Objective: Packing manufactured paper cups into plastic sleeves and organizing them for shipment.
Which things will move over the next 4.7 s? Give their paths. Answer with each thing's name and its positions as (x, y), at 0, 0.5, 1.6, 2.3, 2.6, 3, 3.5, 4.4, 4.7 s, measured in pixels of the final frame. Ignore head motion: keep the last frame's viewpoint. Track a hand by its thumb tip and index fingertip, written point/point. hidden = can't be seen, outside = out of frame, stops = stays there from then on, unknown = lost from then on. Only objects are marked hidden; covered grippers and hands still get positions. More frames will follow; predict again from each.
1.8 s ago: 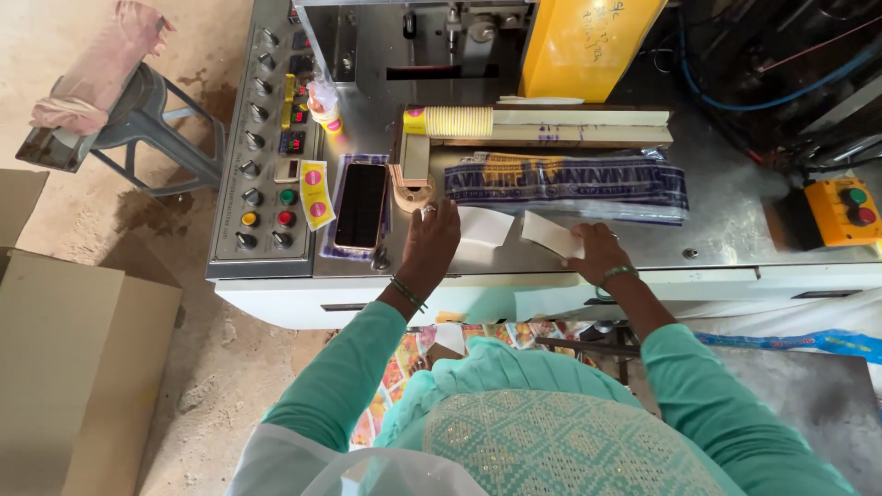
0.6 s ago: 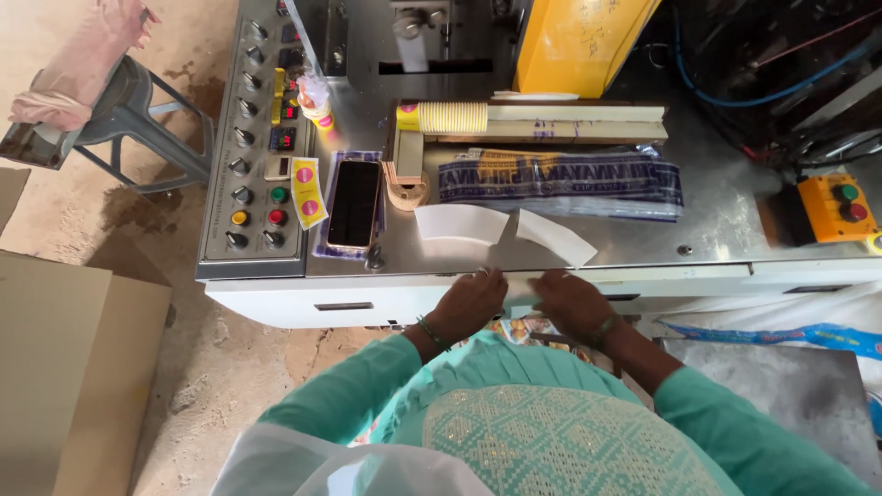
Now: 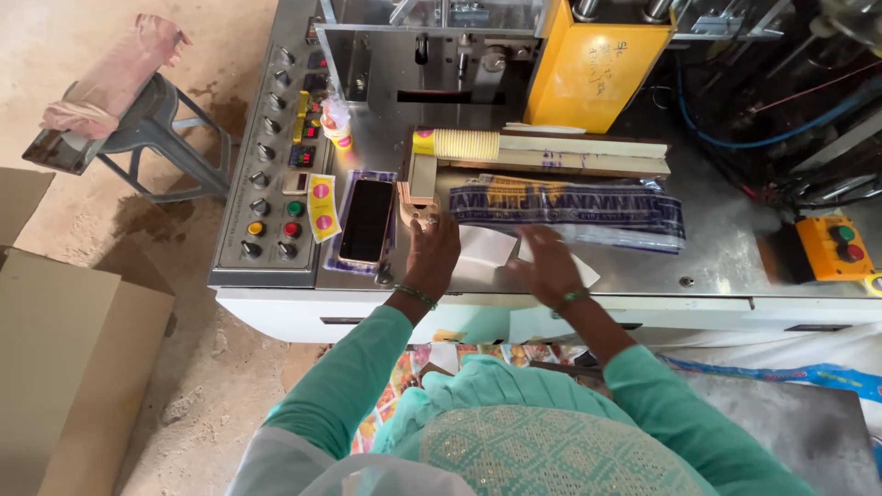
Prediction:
curved white paper cup blank: (482, 245) (502, 292) hidden hidden hidden hidden hidden hidden hidden
curved white paper cup blank: hidden hidden (484, 246) (506, 296) (535, 277) (559, 251) (575, 252) hidden hidden
curved white paper cup blank: hidden hidden hidden hidden hidden hidden (494, 256) (551, 254) (555, 244)
left hand: (445, 245)/(447, 219) (478, 305)/(477, 283) (451, 251)/(455, 219) (481, 302)/(480, 295) (492, 282)/(498, 257) (457, 240)/(456, 222) (469, 278)/(470, 251) (476, 254)/(484, 222) (453, 241)/(455, 224)
right hand: (514, 265)/(521, 227) (519, 313)/(512, 274) (497, 269)/(503, 222) (519, 317)/(514, 280) (561, 307)/(560, 282) (574, 284)/(590, 255) (511, 288)/(515, 243) (572, 291)/(575, 266) (564, 277)/(580, 245)

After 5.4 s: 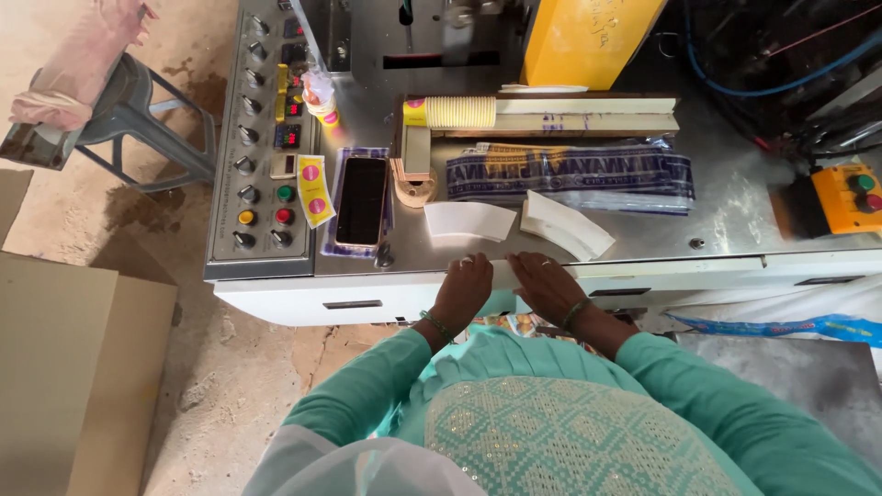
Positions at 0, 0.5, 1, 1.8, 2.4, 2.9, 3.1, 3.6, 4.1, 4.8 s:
curved white paper cup blank: (503, 274) (532, 232) (573, 221) hidden hidden hidden hidden hidden hidden hidden
curved white paper cup blank: hidden hidden (485, 228) (507, 276) (556, 213) (566, 222) (566, 222) hidden hidden hidden
curved white paper cup blank: hidden hidden hidden hidden (479, 220) (498, 273) (499, 273) (569, 192) (576, 210) hidden
left hand: (478, 281)/(478, 270) (474, 238)/(485, 203) (451, 228)/(448, 205) (482, 286)/(481, 281) (442, 220)/(441, 198) (471, 279)/(470, 267) (475, 283)/(475, 271) (452, 223)/(454, 199) (455, 232)/(452, 206) (513, 265)/(512, 257)
right hand: (518, 295)/(512, 255) (561, 264)/(564, 234) (529, 256)/(537, 210) (532, 285)/(522, 269) (566, 240)/(582, 195) (512, 297)/(510, 257) (514, 298)/(511, 259) (584, 224)/(597, 198) (524, 251)/(528, 217) (556, 270)/(550, 256)

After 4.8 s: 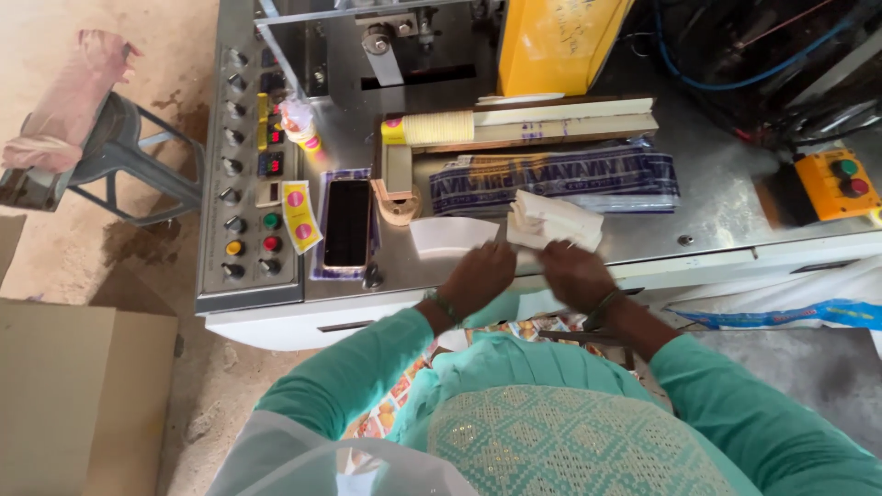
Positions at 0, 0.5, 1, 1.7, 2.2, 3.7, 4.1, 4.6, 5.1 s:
bundle of curved white paper cup blanks: (555, 223) (565, 246) (570, 241) (572, 243) (571, 234) (646, 182) (668, 139) (674, 157) (668, 199)
left hand: (502, 272)/(501, 264) (533, 247)/(542, 220) (540, 261)/(542, 235) (537, 261)/(550, 234) (541, 261)/(557, 205) (597, 233)/(580, 189) (623, 181)/(583, 145) (625, 182)/(592, 139) (613, 235)/(630, 185)
right hand: (546, 274)/(539, 261) (559, 282)/(561, 223) (561, 276)/(563, 234) (563, 275)/(563, 229) (567, 275)/(573, 209) (627, 217)/(661, 167) (628, 203)/(669, 167) (628, 201)/(679, 164) (622, 244)/(639, 215)

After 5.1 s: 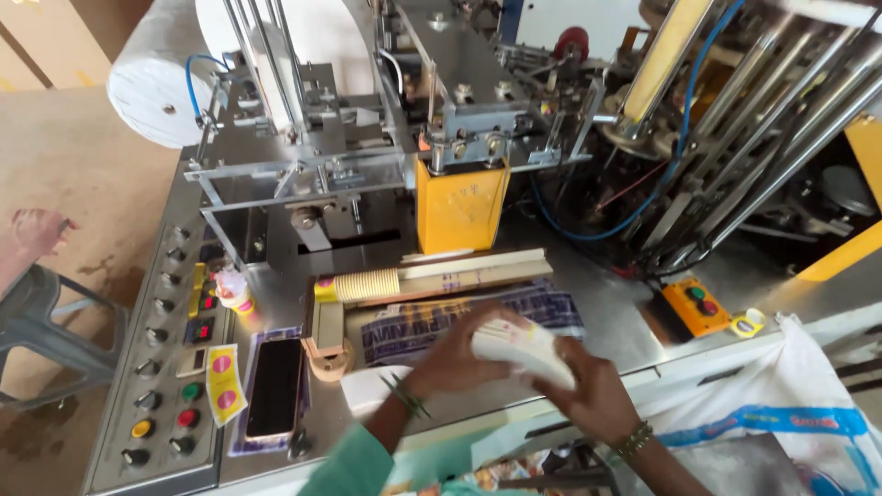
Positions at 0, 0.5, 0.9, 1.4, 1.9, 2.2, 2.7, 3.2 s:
bundle of curved white paper cup blanks: (522, 347) (541, 351) (531, 365) (514, 365) (514, 360) stops
left hand: (516, 375)/(523, 331) (546, 340)/(531, 317) (533, 384)/(525, 316) (499, 381)/(501, 342) (502, 388)/(508, 331) (496, 370)/(493, 347) (484, 375)/(487, 352) (491, 381)/(495, 350)
right hand: (530, 382)/(541, 354) (545, 382)/(563, 347) (529, 395)/(534, 356) (526, 385)/(515, 342) (525, 383)/(517, 342) (517, 380)/(510, 325) (528, 380)/(513, 343) (520, 373)/(508, 333)

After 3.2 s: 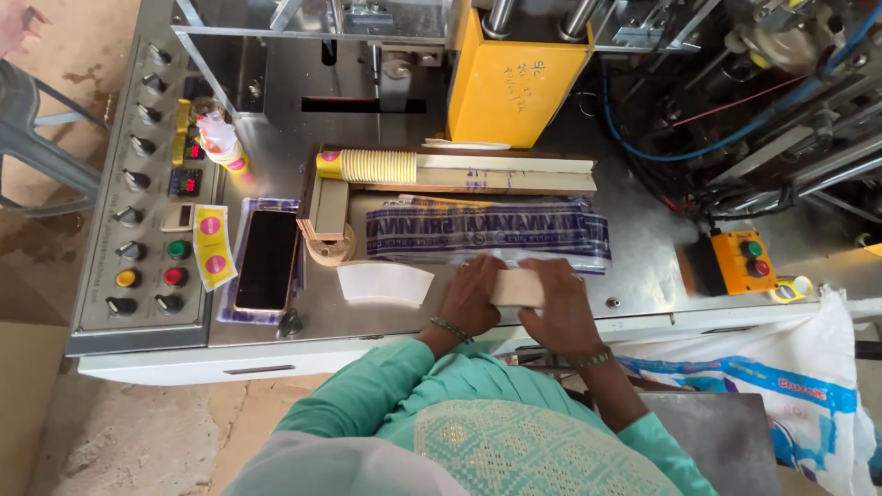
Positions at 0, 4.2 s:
left hand: (489, 304)/(501, 272) (368, 249)/(366, 238)

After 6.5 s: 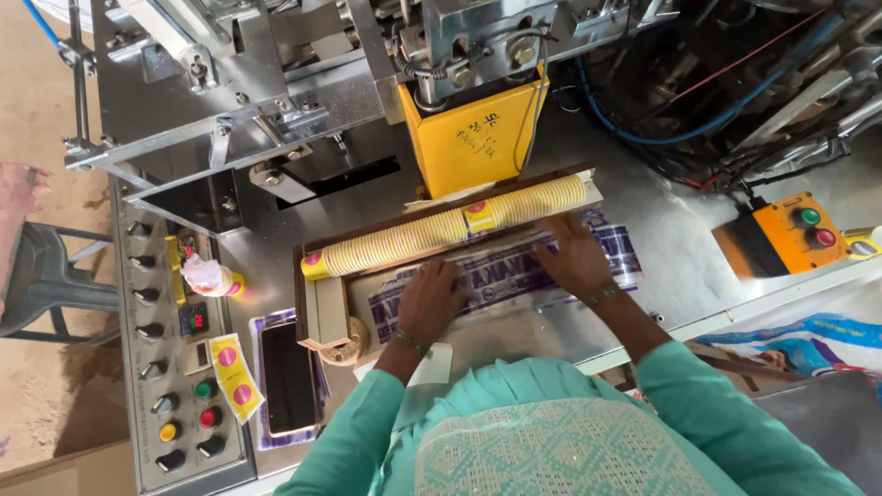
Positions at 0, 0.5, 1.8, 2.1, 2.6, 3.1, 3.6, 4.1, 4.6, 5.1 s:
clear plastic sleeve with purple print: (503, 273) (502, 274) (504, 273) (508, 268) (538, 285) (515, 305) (513, 311) (501, 317) (453, 315) (417, 350)
left hand: (462, 286)/(455, 273) (459, 303)/(452, 296) (447, 278)/(447, 268) (387, 275)/(387, 266) (464, 285)/(468, 274) (483, 308)/(491, 292) (488, 311)/(479, 318) (489, 309)/(474, 310) (434, 269)/(442, 276) (340, 271)/(337, 274)
right hand: (535, 251)/(540, 224) (538, 281)/(542, 259) (554, 257)/(552, 242) (621, 223)/(621, 213) (627, 222)/(619, 225) (521, 283)/(512, 272) (509, 286)/(507, 271) (506, 290)/(515, 289) (458, 351)/(471, 350) (462, 238)/(473, 221)

